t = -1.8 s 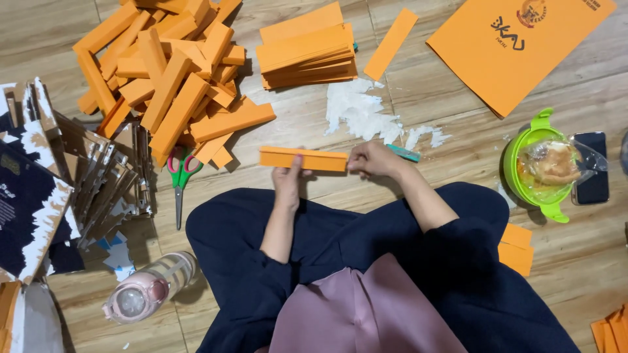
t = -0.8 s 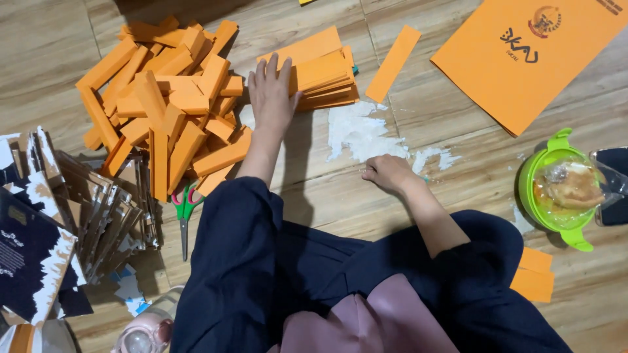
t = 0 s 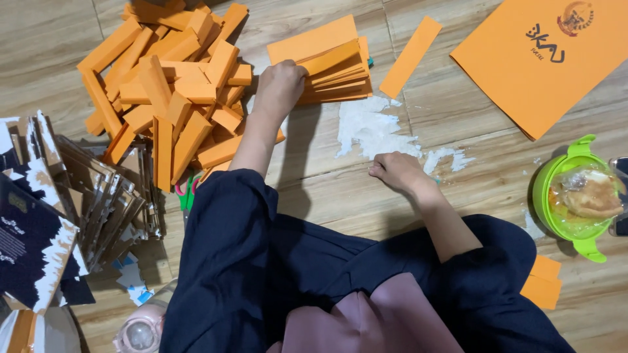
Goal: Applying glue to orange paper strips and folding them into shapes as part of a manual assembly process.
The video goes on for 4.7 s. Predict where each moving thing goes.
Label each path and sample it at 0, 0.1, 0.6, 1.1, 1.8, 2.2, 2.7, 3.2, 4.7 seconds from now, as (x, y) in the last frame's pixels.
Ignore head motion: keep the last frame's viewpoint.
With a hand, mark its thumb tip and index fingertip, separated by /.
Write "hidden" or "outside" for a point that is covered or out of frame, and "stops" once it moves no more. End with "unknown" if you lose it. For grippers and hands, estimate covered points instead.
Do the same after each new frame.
orange paper strip: (324, 60) (323, 57) (322, 66) (323, 67) (317, 60) (311, 60) (307, 68) (358, 170) (354, 175)
left hand: (297, 76)/(302, 75) (297, 77)/(303, 74) (299, 89)/(301, 85) (294, 90)/(301, 78) (294, 85)/(302, 71) (291, 85)/(300, 71) (291, 80)/(297, 75) (351, 184)/(352, 169) (295, 89)/(297, 77)
right hand: (371, 169)/(379, 174) (371, 170)/(380, 174) (370, 171)/(378, 175) (369, 171)/(379, 177) (368, 171)/(378, 177) (372, 179)/(382, 182) (403, 144)/(408, 142) (383, 165)/(381, 155) (379, 167)/(375, 163)

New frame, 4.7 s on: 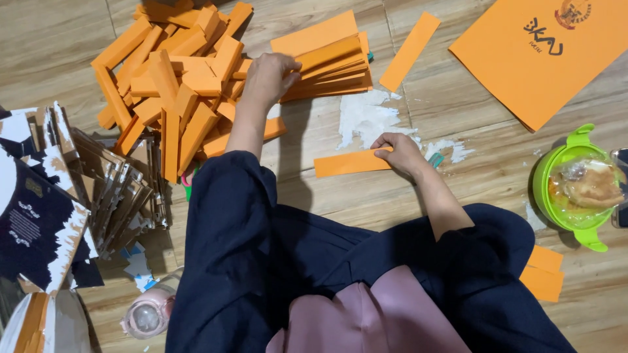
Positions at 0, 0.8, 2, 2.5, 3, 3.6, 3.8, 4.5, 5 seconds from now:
orange paper strip: (354, 163) (350, 159) (350, 140) (335, 156) (334, 163) (346, 172) (345, 171) (345, 169) (341, 166)
orange paper strip: (322, 55) (312, 72) stops
left hand: (296, 77)/(298, 65) (331, 169)/(303, 138) (326, 148)/(325, 142) (310, 150)/(313, 152) (319, 168)/(316, 170) (321, 183)/(319, 187) (323, 184)/(320, 185) (325, 183)/(319, 185) (318, 178)/(317, 181)
right hand: (378, 154)/(374, 151) (377, 153)/(371, 147) (371, 137)/(372, 126) (339, 151)/(343, 149) (341, 161)/(349, 160) (348, 177)/(352, 182) (345, 178)/(352, 182) (340, 177)/(346, 176) (341, 170)/(346, 173)

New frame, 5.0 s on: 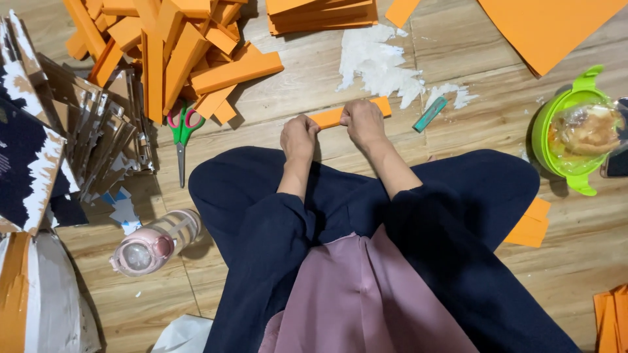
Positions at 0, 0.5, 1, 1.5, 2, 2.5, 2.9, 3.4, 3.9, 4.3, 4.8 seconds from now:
orange paper strip: (341, 116) (341, 116) (346, 116) (350, 115) (350, 116) (351, 116) (351, 118) (350, 119) (348, 118) (349, 116) (335, 104)
left hand: (317, 128)/(316, 131) (319, 128)/(310, 128) (352, 158)/(354, 112) (367, 160)/(360, 120) (369, 158)/(360, 118) (380, 157)/(372, 117) (378, 158)/(372, 118) (375, 157)/(373, 118) (359, 162)/(333, 126) (322, 129)/(319, 122) (336, 116)/(343, 81)
right hand: (342, 120)/(347, 124) (342, 121)/(346, 121) (353, 115)/(353, 119) (369, 121)/(373, 117) (369, 117)/(374, 116) (377, 114)/(380, 112) (380, 114)/(386, 110) (369, 148)/(381, 116) (362, 155)/(379, 116) (363, 140)/(377, 114) (346, 134)/(346, 138)

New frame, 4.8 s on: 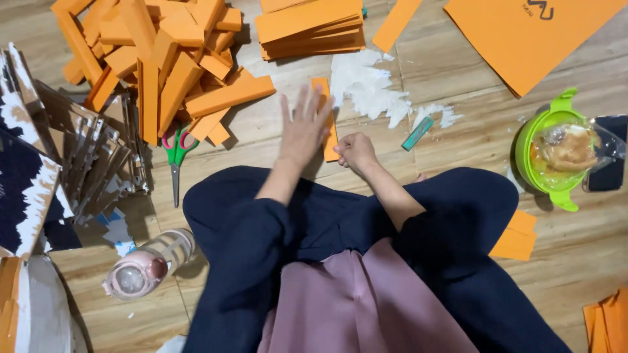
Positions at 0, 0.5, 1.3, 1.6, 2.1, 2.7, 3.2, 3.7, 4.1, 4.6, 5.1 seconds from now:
small teal rectangular tool: (417, 133) (417, 135) (340, 143) (335, 118) (328, 62) (340, 131) (345, 161) (342, 153) (341, 133) (333, 75) (333, 81)
left hand: (327, 131)/(333, 99) (340, 135)/(332, 100) (336, 150)/(328, 98) stops
right hand: (338, 148)/(337, 151) (425, 116)/(456, 123) (342, 145)/(344, 143) (338, 115)/(340, 115) (333, 63)/(332, 60) (345, 135)/(346, 129) (349, 161)/(350, 157) (348, 154)/(348, 151) (346, 136)/(346, 131) (339, 77)/(337, 72) (340, 85)/(337, 80)

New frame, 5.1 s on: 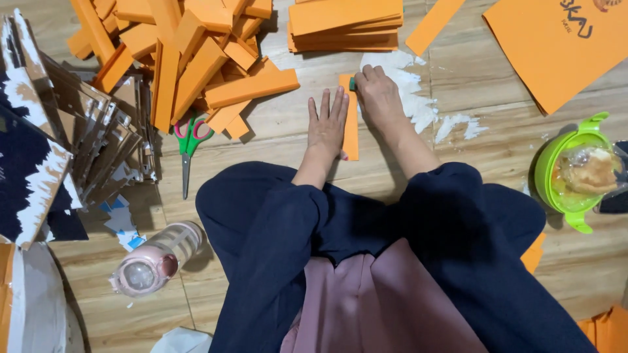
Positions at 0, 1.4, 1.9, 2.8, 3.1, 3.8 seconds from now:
orange paper strip: (350, 117) (349, 114) (349, 113) (350, 114) (335, 109) (345, 179)
small teal rectangular tool: (354, 83) (361, 158) (363, 160) (380, 65) (405, 117) (423, 147)
left hand: (343, 156)/(344, 93) (343, 155)/(345, 92) (346, 155)/(345, 89) (346, 155)/(343, 90) (340, 148)/(326, 114) (363, 194)/(355, 184)
right hand: (362, 88)/(359, 82) (367, 158)/(364, 150) (367, 156)/(365, 151) (378, 65)/(385, 63) (407, 130)/(416, 117) (390, 196)/(384, 192)

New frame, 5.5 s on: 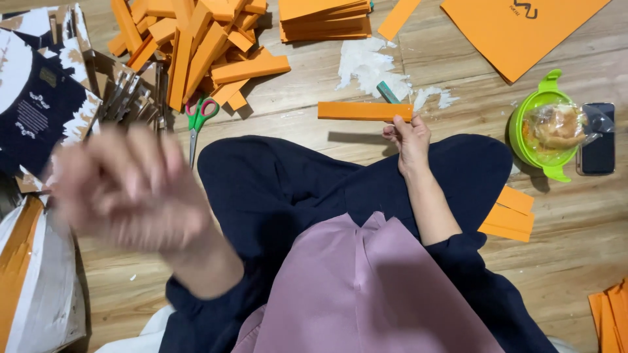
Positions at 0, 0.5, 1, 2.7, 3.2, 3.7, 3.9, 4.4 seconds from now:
orange paper strip: (364, 112) (341, 119) (344, 125) (333, 141) (186, 9) stops
orange paper strip: (322, 6) (322, 6) (322, 6) (322, 6) (322, 6) (322, 6) (322, 6) outside
right hand: (397, 118)/(398, 114) (376, 120)/(380, 114) (376, 126)/(378, 117) (359, 130)/(361, 125) (285, 55)/(295, 45) (389, 71)/(400, 54) (412, 59)/(424, 41) (367, 59)/(370, 37)

